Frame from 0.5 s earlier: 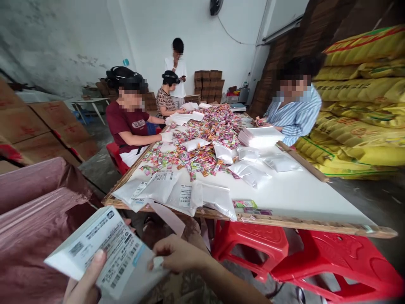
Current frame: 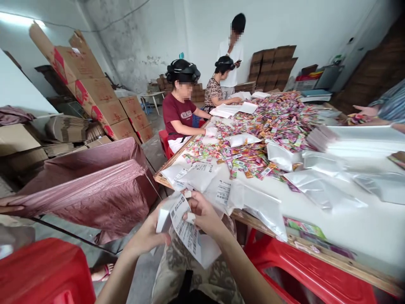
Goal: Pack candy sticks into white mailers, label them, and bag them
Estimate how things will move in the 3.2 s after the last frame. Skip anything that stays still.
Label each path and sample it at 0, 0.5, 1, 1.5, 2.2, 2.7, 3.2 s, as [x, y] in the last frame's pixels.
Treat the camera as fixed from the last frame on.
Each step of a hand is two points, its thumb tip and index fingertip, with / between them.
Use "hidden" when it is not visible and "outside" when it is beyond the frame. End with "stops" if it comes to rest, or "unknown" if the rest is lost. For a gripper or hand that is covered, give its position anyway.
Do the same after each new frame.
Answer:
stack of shipping labels with trailing backing paper: [166, 216] [163, 205] [186, 210] [153, 213] [126, 215] [130, 191] [145, 166]
printed shipping label: [185, 226] [172, 213] [197, 236] [290, 180] [239, 197] stops
left hand: [171, 240]/[172, 201] [167, 216]/[172, 204] [189, 224]/[195, 212] [164, 224]/[161, 225] [137, 223]/[135, 226] [139, 202]/[137, 196] [150, 173]/[153, 164]
right hand: [182, 220]/[184, 200] [183, 217]/[188, 206] [209, 238]/[211, 233] [287, 175]/[284, 172] [253, 204]/[263, 193] [198, 228]/[198, 195] unknown

